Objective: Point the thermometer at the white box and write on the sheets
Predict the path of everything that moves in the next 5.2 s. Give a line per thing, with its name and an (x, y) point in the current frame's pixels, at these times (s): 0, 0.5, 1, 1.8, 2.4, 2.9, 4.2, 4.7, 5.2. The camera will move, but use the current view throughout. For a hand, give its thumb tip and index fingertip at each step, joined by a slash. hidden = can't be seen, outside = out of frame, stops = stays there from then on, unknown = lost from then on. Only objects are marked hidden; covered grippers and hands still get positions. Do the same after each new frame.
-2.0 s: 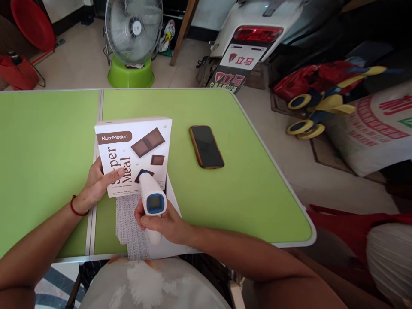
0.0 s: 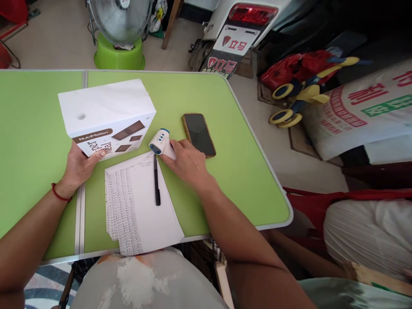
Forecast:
white Super Meal box: (107, 118) (119, 119) (127, 114) stops
black pen: (156, 180) (157, 180) (159, 190) (164, 176) stops
left hand: (108, 150)/(103, 142) (111, 152)/(100, 142) (118, 176)/(100, 139) stops
right hand: (163, 154)/(169, 146) (154, 165)/(156, 163) (149, 183)/(148, 177) (137, 170)/(140, 174) (137, 170)/(139, 174) (138, 170)/(141, 174) stops

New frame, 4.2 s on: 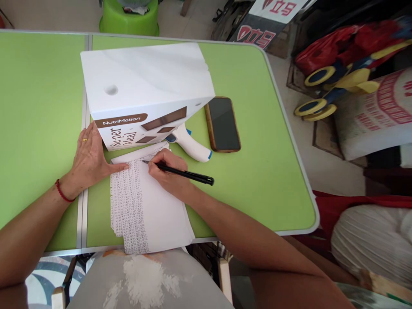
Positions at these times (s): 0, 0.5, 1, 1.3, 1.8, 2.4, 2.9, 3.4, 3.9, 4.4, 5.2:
white Super Meal box: (145, 94) (145, 94) (145, 94) (145, 94) (145, 94) (141, 96) (122, 103) (136, 125) stops
white and blue infrared thermometer: (187, 142) (187, 142) (187, 142) (187, 142) (187, 142) (187, 142) (183, 134) (178, 151) (170, 184) stops
black pen: (179, 172) (181, 171) (180, 171) (181, 171) (185, 176) (162, 181) stops
left hand: (129, 168)/(108, 124) (129, 168)/(110, 124) (129, 168)/(110, 125) (129, 169)/(109, 124) (129, 169)/(110, 125) (125, 149)/(107, 107) (113, 143)/(91, 110) (123, 152)/(117, 133) (125, 155)/(118, 138) stops
right hand: (152, 164)/(157, 168) (153, 163)/(157, 168) (153, 163)/(157, 168) (153, 162)/(158, 167) (157, 162)/(158, 168) (165, 164)/(153, 164) (183, 147)/(185, 135) unknown

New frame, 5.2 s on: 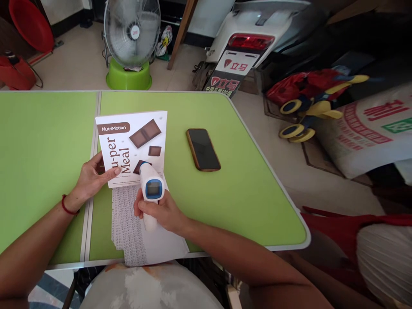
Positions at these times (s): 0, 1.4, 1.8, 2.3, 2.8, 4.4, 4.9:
white Super Meal box: (132, 149) (119, 133) (129, 133) (132, 133) stops
white and blue infrared thermometer: (151, 188) (172, 157) (168, 158) (172, 165) stops
black pen: (157, 196) (157, 196) (157, 196) (156, 195) (175, 190) (168, 186) (168, 186)
left hand: (122, 170)/(118, 157) (115, 164)/(105, 147) (121, 165)/(113, 148) (122, 179)/(109, 146) (124, 180)/(110, 145) stops
right hand: (137, 205)/(140, 206) (168, 169)/(174, 167) (164, 170)/(170, 165) (152, 184)/(151, 180) (148, 184)/(143, 185) (146, 179)/(146, 182) (147, 178)/(147, 181)

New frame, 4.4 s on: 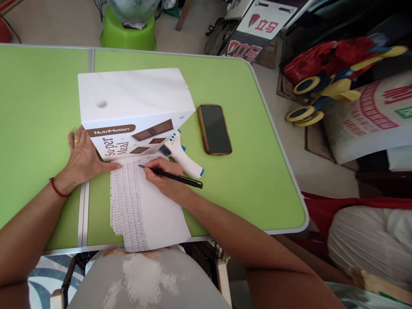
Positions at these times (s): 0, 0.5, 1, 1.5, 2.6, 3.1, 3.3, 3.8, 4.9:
white and blue infrared thermometer: (180, 154) (180, 154) (180, 154) (180, 154) (180, 154) (180, 154) (180, 154) (180, 154) (173, 146)
black pen: (171, 176) (171, 175) (172, 175) (172, 175) (174, 175) (176, 175) (175, 175) (175, 175) (158, 191)
left hand: (123, 169)/(102, 131) (124, 169)/(100, 129) (123, 169)/(100, 128) (123, 169)/(102, 130) (123, 168)/(104, 128) (122, 169)/(104, 126) (123, 169)/(103, 127) (124, 169)/(102, 129) (119, 157)/(110, 137)
right hand: (147, 168)/(148, 172) (148, 168)/(149, 172) (148, 168)/(150, 171) (148, 167)/(150, 171) (150, 166)/(152, 170) (151, 167)/(153, 170) (150, 167)/(152, 170) (151, 166)/(151, 169) (167, 160)/(177, 147)

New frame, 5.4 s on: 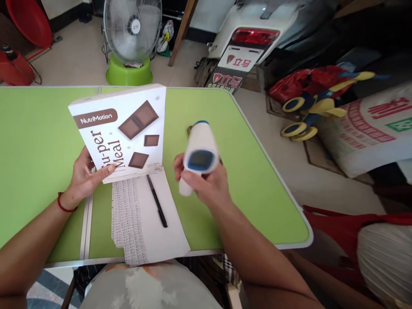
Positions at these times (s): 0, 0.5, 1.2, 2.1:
white Super Meal box: (122, 134) (131, 146) (133, 147) (134, 147)
white and blue infrared thermometer: (200, 154) (153, 193) stops
left hand: (118, 166)/(109, 151) (123, 169)/(114, 156) (124, 172)/(116, 157) (125, 178)/(116, 161)
right hand: (176, 173)/(175, 163) (139, 211)/(142, 205) (138, 210)/(138, 205) (136, 211)/(139, 207)

